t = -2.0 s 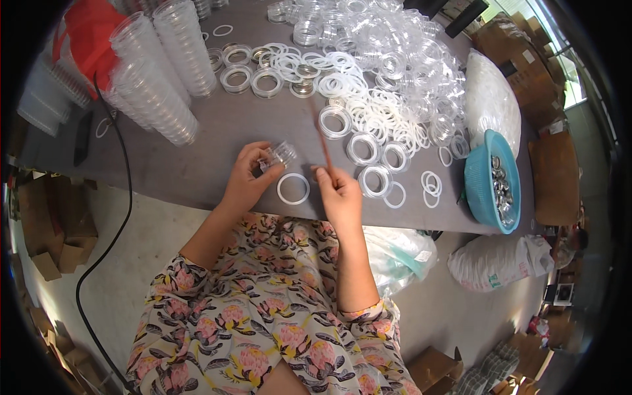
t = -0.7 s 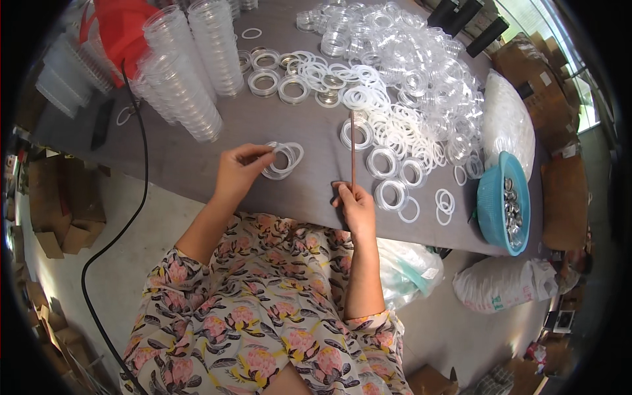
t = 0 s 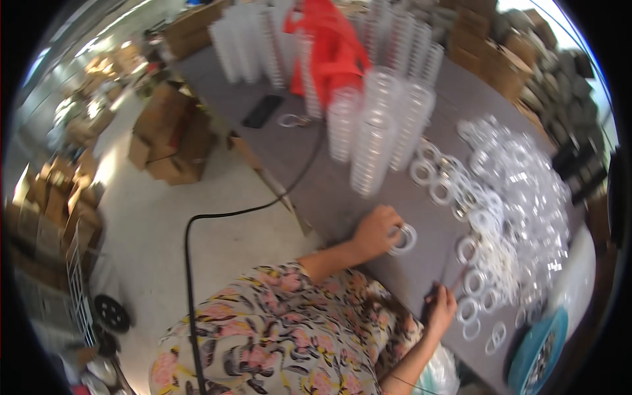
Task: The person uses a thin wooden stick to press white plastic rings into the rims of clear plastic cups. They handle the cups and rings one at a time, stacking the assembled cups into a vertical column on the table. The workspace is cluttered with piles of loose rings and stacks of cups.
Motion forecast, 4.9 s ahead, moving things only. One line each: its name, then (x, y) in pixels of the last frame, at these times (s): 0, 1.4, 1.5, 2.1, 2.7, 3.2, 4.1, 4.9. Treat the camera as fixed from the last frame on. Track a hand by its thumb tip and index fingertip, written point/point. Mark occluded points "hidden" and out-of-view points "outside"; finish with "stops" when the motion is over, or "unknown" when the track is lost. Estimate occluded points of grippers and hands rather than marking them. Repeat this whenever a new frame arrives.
thin wooden stick: (443, 276) (474, 323) (476, 321) (482, 308) (481, 308) (476, 316) (464, 315) (487, 345)
white plastic ring: (403, 238) (429, 285) (429, 285) (430, 285) (430, 286) (422, 295) (419, 285) hidden
clear plastic cup: (400, 240) (427, 288) (427, 288) (427, 288) (428, 289) (421, 296) (420, 287) (429, 280)
clear plastic cup: (468, 250) (468, 250) (468, 250) (468, 250) (468, 250) (468, 250) (468, 250) (445, 266)
left hand: (398, 231)/(398, 225) (409, 305)/(414, 301) (411, 303)/(414, 299) (411, 303)/(414, 299) (411, 306)/(412, 299) (411, 309)/(431, 284) (414, 303)/(433, 268) (423, 275)/(430, 275)
right hand: (442, 285)/(435, 285) (478, 308)/(453, 307) (479, 308)/(454, 308) (475, 295)/(449, 304) (450, 292)/(441, 303) (453, 291)/(438, 307) (441, 276)/(432, 286) (510, 343)/(483, 339)

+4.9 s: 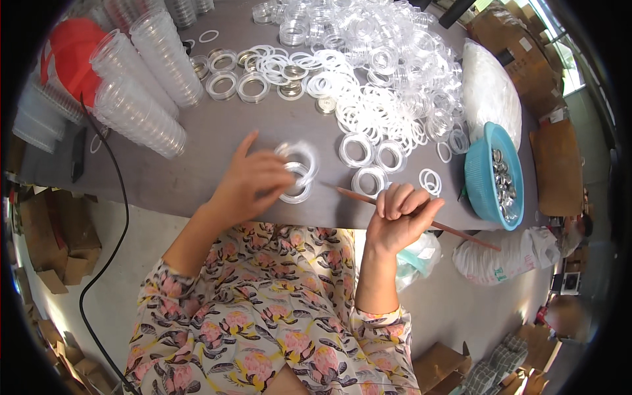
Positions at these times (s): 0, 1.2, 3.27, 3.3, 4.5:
thin wooden stick: (417, 218) (391, 182) (384, 186) (384, 185) (379, 160)
clear plastic cup: (293, 187) (305, 195) (301, 191) (302, 190) (304, 186)
clear plastic cup: (299, 161) (305, 189) hidden hidden hidden
clear plastic cup: (253, 88) (253, 88) (301, 184) (302, 183) (303, 179)
left hand: (283, 186)/(289, 181) (311, 214)/(302, 165) (315, 209)/(302, 160) (315, 210)/(303, 161) (316, 205)/(305, 152)
right hand: (447, 202)/(406, 214) (363, 143)/(346, 187) (378, 150)/(345, 190) (376, 149)/(344, 189) (360, 130)/(345, 175)

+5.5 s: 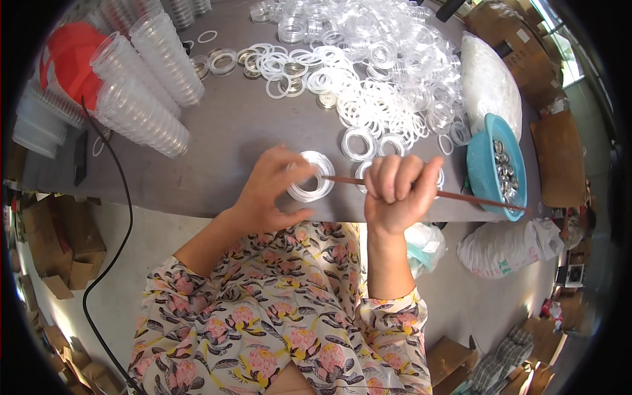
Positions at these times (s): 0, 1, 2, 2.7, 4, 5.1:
thin wooden stick: (425, 192) (396, 134) (397, 164) (395, 131) (418, 201) (403, 174)
clear plastic cup: (223, 62) (223, 62) (223, 62) (223, 62) (233, 68) (312, 170)
left hand: (307, 207)/(315, 168) (324, 200)/(310, 150) (320, 199)/(305, 146) (322, 198)/(304, 147) (238, 78)/(240, 68) (324, 199)/(316, 145)
right hand: (446, 159)/(405, 198) (373, 102)/(349, 151) (391, 128)/(361, 175) (369, 97)/(350, 148) (430, 171)/(386, 203) (404, 141)/(366, 182)

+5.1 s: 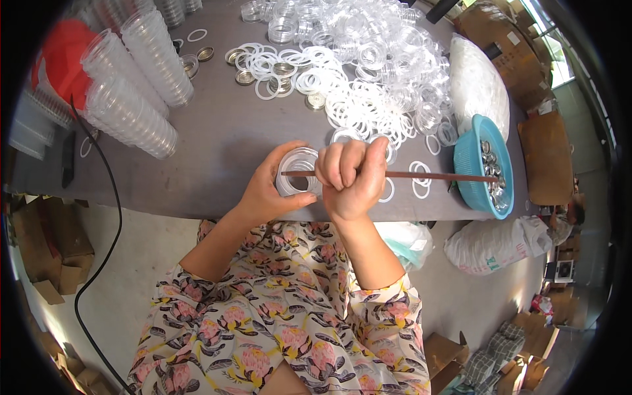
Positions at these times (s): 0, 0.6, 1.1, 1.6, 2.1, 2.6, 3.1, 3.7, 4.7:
thin wooden stick: (391, 174) (422, 202) (403, 112) (394, 166) (416, 195) (432, 197) (322, 148) (326, 182) (414, 163)
clear plastic cup with metal lid: (187, 66) (187, 66) (187, 66) (187, 66) (189, 67) (221, 67) (217, 75) stops
clear plastic cup: (345, 138) (345, 138) (345, 138) (345, 138) (345, 138) (345, 138) (350, 144) (309, 166) (320, 168)
left hand: (312, 199)/(305, 145) (314, 201)/(304, 147) (316, 197)/(303, 144) (291, 169)/(292, 128) (220, 65)/(205, 48) (225, 78)/(231, 55) (275, 120)/(279, 110) (315, 185)/(317, 139) (330, 195)/(309, 180)
right hand: (393, 141)/(355, 182) (390, 154)/(364, 203) (358, 83)/(349, 143) (413, 135)/(377, 170) (448, 178)/(417, 202) (445, 171)/(415, 187) (344, 157)/(348, 156) (327, 182)/(325, 167) (437, 126)/(413, 164)

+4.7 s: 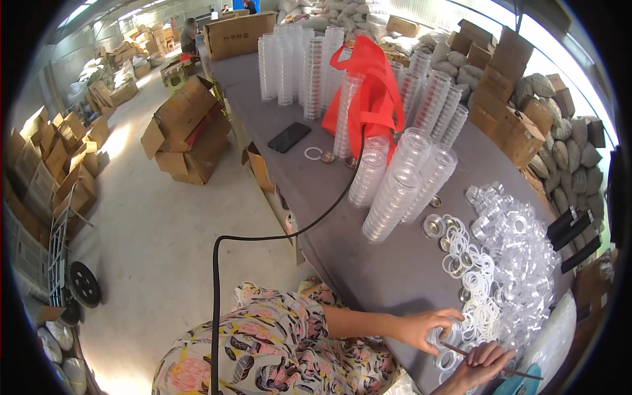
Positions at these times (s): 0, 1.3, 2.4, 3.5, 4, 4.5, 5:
thin wooden stick: (489, 365) (494, 354) (510, 360) (523, 366) (441, 348) (427, 378) (492, 369)
clear plastic cup: (447, 361) (447, 361) (447, 361) (447, 361) (449, 355) (452, 330) (448, 334)
left hand: (431, 354)/(433, 337) (434, 357)/(435, 337) (426, 354)/(453, 314) (426, 348)/(452, 306) (425, 349)/(451, 308) (433, 350)/(463, 307) (434, 352)/(463, 314)
right hand: (515, 351)/(489, 365) (516, 334)/(489, 358) (507, 327)/(476, 356) (525, 338)/(497, 349) (437, 360)/(442, 357) (443, 353)/(446, 347) (511, 356)/(478, 369)

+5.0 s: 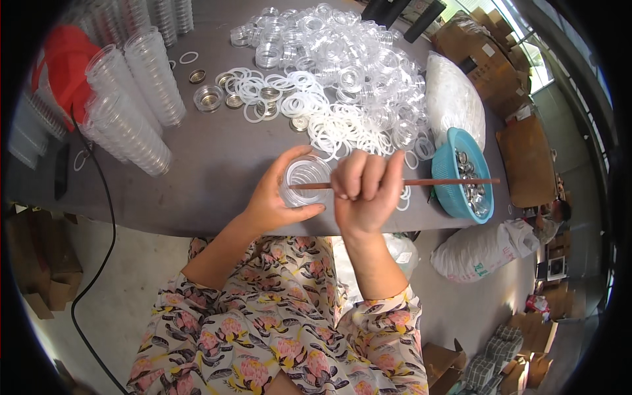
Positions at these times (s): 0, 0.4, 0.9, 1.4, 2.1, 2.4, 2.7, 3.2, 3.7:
thin wooden stick: (397, 183) (420, 141) (400, 132) (388, 134) (389, 134) (430, 153) (339, 166) (333, 248) (434, 178)
clear plastic cup: (309, 179) (304, 178) (296, 178) (298, 182) (296, 180) (296, 178) (298, 180) hidden hidden
clear plastic cup: (366, 167) (366, 167) (366, 167) (366, 167) (366, 167) (366, 167) (359, 165) (313, 166) (305, 175)
left hand: (314, 208)/(304, 148) (316, 208)/(300, 151) (309, 205)/(291, 149) (313, 209)/(294, 152) (308, 206)/(290, 150) (306, 204)/(290, 150) (308, 206)/(292, 152) (308, 210)/(288, 146) (312, 211)/(302, 139)
right hand: (409, 152)/(377, 196) (385, 111)/(371, 172) (366, 99)/(340, 155) (362, 105)/(338, 160) (358, 102)/(334, 156) (425, 117)/(401, 159) (353, 176)/(356, 173) (330, 196)/(327, 190) (457, 154)/(419, 188)

